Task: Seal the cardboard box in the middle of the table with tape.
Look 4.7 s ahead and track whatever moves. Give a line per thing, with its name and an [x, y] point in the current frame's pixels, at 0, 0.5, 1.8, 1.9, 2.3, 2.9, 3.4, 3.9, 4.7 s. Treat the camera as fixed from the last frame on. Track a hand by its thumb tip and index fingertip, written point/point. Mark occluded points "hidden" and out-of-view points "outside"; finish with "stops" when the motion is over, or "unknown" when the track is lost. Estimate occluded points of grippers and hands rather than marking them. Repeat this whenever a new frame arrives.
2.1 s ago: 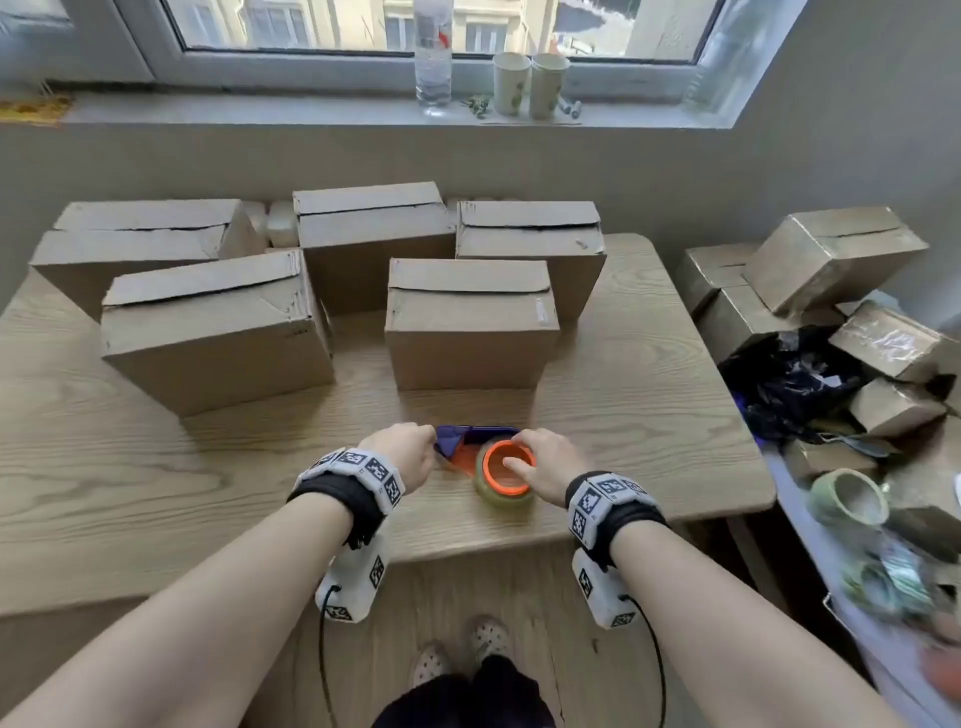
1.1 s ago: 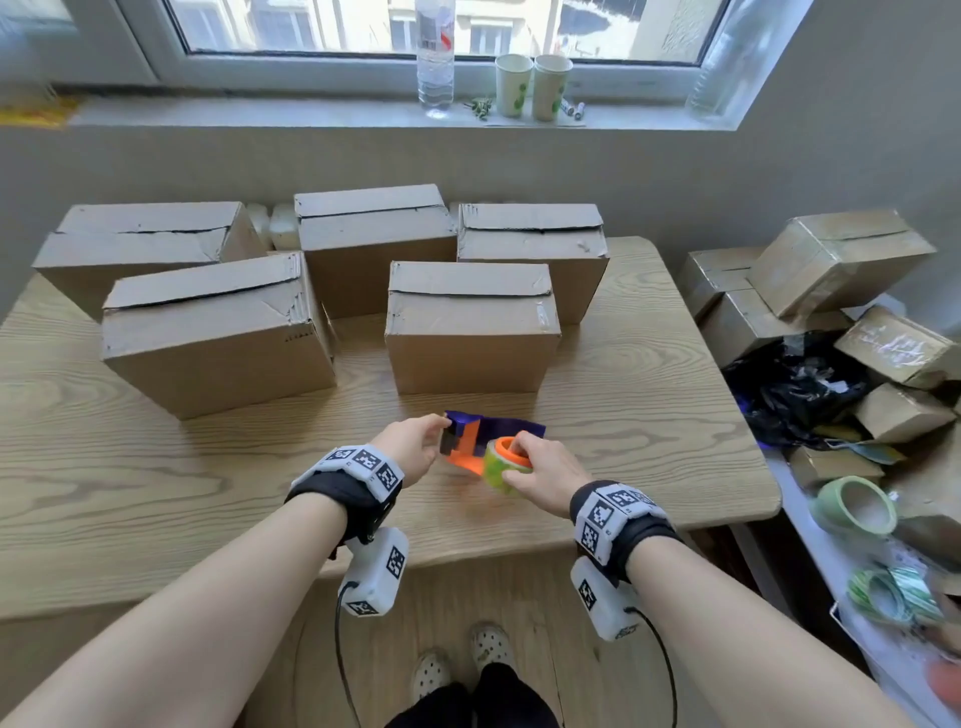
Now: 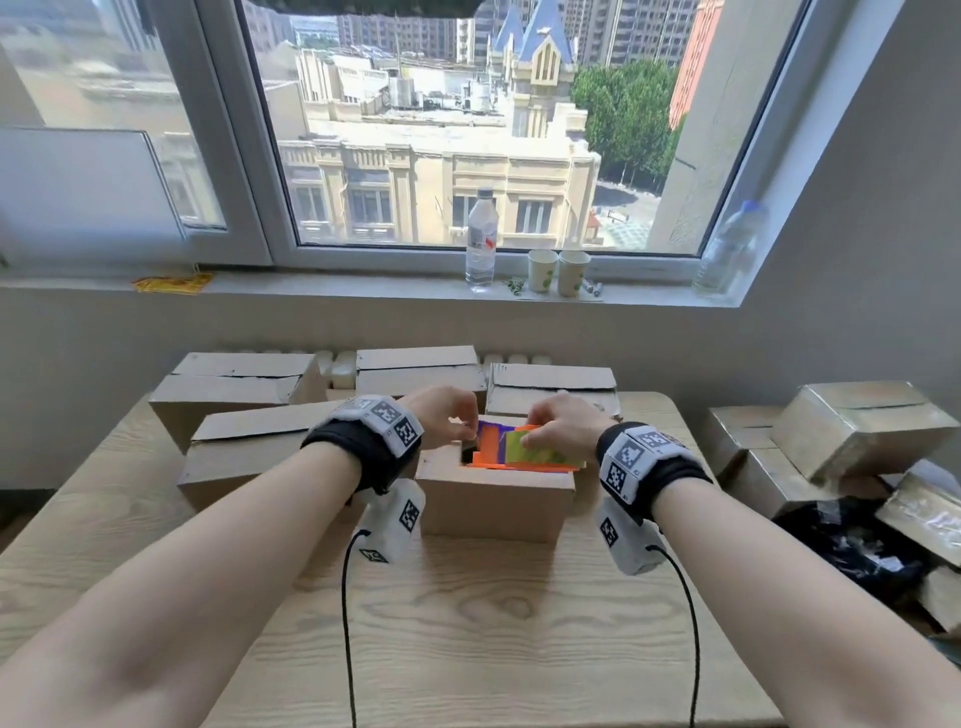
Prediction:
orange and blue tape dispenser: [515, 447] [533, 401] [568, 417] [583, 421] [613, 433] [634, 461] [630, 462] [612, 475] [611, 482]
small cardboard box: [495, 488] [495, 488] [495, 488] [495, 488] [495, 488] [495, 488] [495, 488] [495, 488] [500, 464]
left hand: [473, 429]/[472, 425] [472, 383]/[472, 355] [442, 390]/[426, 376] [438, 394]/[422, 379] [429, 394]/[417, 379] [406, 424]/[398, 409] [411, 429]/[405, 415] [424, 444]/[415, 436] [461, 441]/[450, 416]
right hand: [519, 437]/[524, 436] [538, 388]/[544, 388] [574, 384]/[584, 397] [576, 392]/[594, 403] [598, 405]/[625, 416] [611, 430]/[649, 432] [600, 438]/[640, 429] [584, 452]/[624, 455] [588, 450]/[627, 461]

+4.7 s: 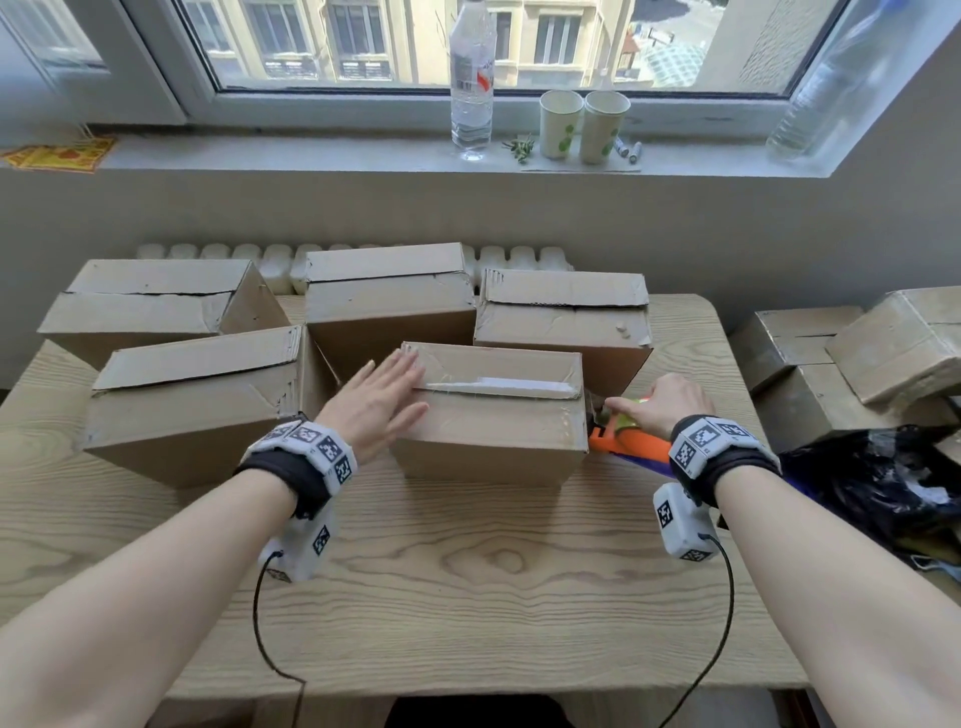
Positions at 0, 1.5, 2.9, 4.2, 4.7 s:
orange and blue tape dispenser: [631, 438] [665, 440] [699, 482] [680, 445] [683, 444]
small cardboard box: [491, 411] [484, 404] [475, 397] [476, 394] [471, 406]
left hand: [434, 400]/[424, 357] [617, 447]/[606, 383] [581, 462]/[595, 407] [570, 460]/[596, 419] [538, 499]/[525, 496]
right hand: [605, 396]/[654, 414] [653, 393]/[682, 422] [713, 446]/[730, 463] [697, 416]/[743, 453] [696, 406]/[734, 443]

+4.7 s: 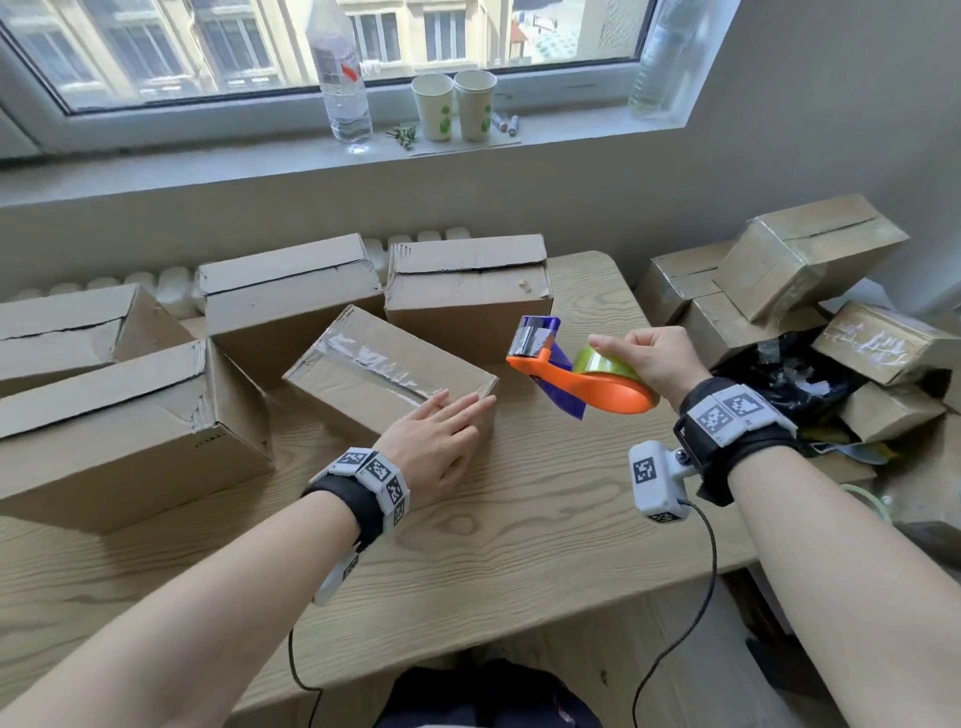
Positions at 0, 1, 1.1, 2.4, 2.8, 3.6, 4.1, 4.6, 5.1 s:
orange and blue tape dispenser: [583, 374] [527, 406] [527, 405] [524, 389] [524, 392] [557, 398] [523, 400] stops
small cardboard box: [390, 383] [380, 393] [379, 396] [383, 406] stops
left hand: [467, 454]/[456, 456] [429, 454]/[425, 401] [435, 451]/[421, 395] [431, 412]/[432, 393] [428, 414]/[424, 420] [378, 480]/[371, 484] [368, 466]/[357, 494] [377, 463]/[354, 503] [381, 473]/[306, 459]
right hand: [587, 337]/[623, 363] [528, 368]/[568, 388] [526, 368]/[566, 389] [515, 358]/[538, 365] [515, 361]/[545, 370] [516, 385]/[557, 376] [483, 392]/[524, 375] stops

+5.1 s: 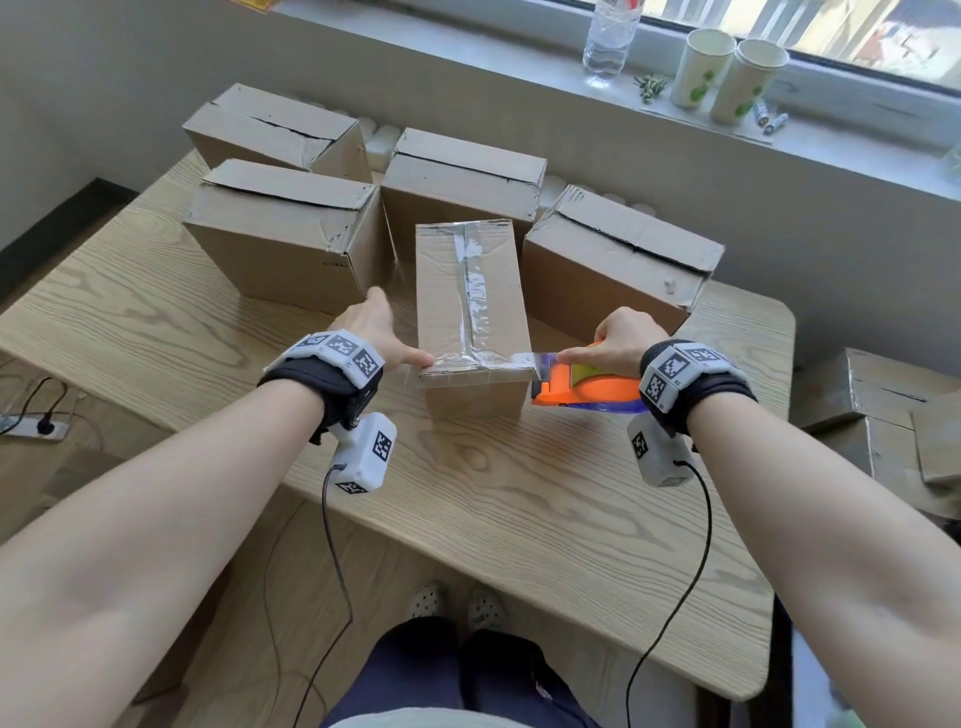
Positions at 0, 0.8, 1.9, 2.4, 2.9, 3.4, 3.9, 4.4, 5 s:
orange and blue tape dispenser: [589, 386] [609, 391] [615, 433] [590, 417] [590, 419] [582, 429] [566, 403] [564, 400] [573, 420]
small cardboard box: [473, 318] [476, 317] [473, 310] [456, 304] stops
left hand: [433, 365]/[387, 318] [530, 421]/[548, 352] [491, 402]/[521, 356] [477, 362]/[523, 337] [478, 406]/[510, 358] [475, 416]/[509, 353] [484, 419]/[516, 350] [486, 415]/[517, 351] [476, 410]/[493, 340]
right hand: [556, 354]/[603, 364] [589, 358]/[620, 378] [613, 385]/[629, 404] [606, 387]/[613, 404] [594, 373]/[646, 403] [589, 383]/[628, 412] [581, 368]/[629, 395] [588, 370]/[623, 405] [592, 407]/[604, 425]

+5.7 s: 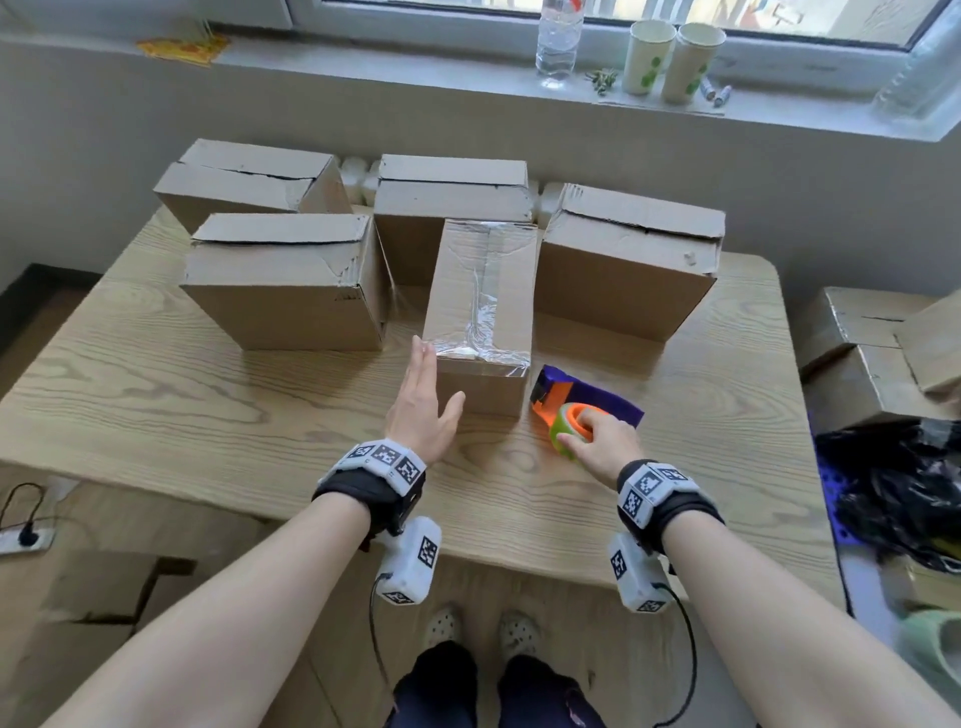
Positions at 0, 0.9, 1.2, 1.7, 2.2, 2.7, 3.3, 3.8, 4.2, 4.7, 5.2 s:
orange and blue tape dispenser: [575, 411] [534, 441] stops
small cardboard box: [480, 315] [480, 315] [480, 316] [480, 310] [481, 311] [478, 309] [478, 307] [465, 313] [461, 314] [474, 333] [472, 333]
left hand: [458, 389]/[426, 339] [431, 367]/[420, 336] [432, 356]/[429, 334] [437, 362]/[439, 343] [433, 360]/[439, 349] [431, 355]/[441, 339] [436, 349]/[447, 338] [425, 368]/[436, 355] [395, 358]/[447, 313] [440, 380]/[454, 306] [432, 350]/[419, 309]
right hand: [559, 434]/[571, 434] [531, 382]/[546, 344] [525, 371]/[538, 349] [526, 376]/[534, 351] [528, 372]/[533, 353] [489, 380]/[519, 325] [482, 364]/[472, 342] [451, 379]/[464, 313] [434, 391]/[462, 331] [533, 397]/[516, 350] [545, 370]/[554, 323]

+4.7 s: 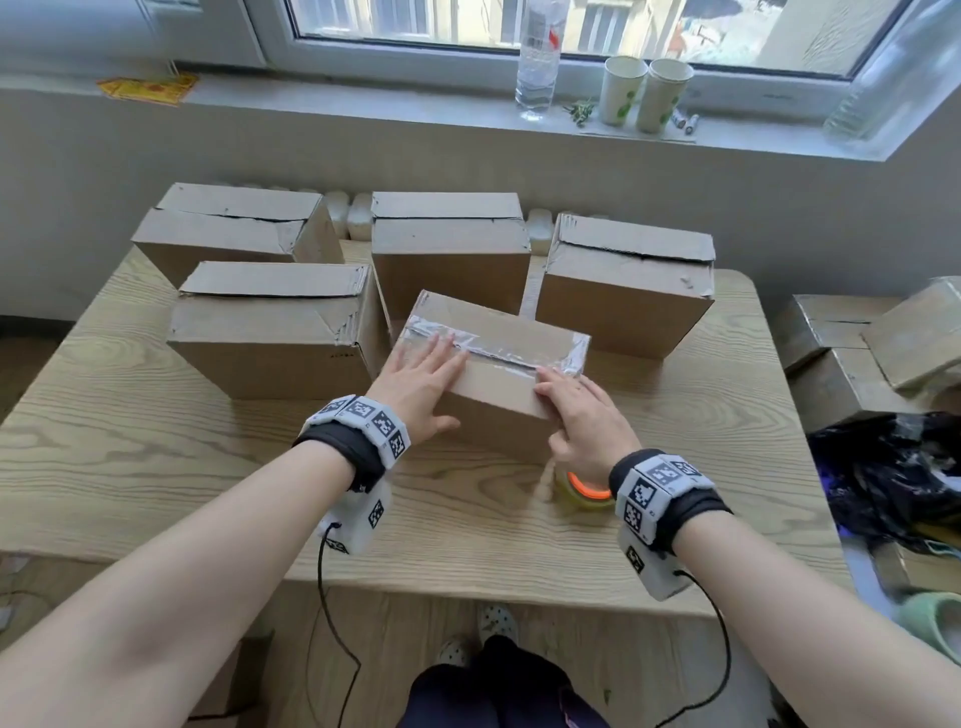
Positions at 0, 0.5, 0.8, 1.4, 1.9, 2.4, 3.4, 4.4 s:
orange and blue tape dispenser: [586, 485] [586, 485] [586, 485] [586, 485] [586, 485] [591, 446] [797, 516] [715, 613]
left hand: [460, 420]/[467, 344] [452, 391]/[432, 349] [426, 362]/[424, 328] [406, 370]/[405, 363] [445, 412]/[441, 384] [481, 421]/[486, 381] [521, 347]/[541, 317] [493, 335]/[504, 329]
right hand: [557, 431]/[534, 385] [564, 402]/[568, 354] [558, 382]/[582, 375] [495, 428]/[530, 382] [519, 416]/[526, 361] [557, 469]/[582, 470] [617, 358]/[640, 374] [543, 337]/[560, 338]

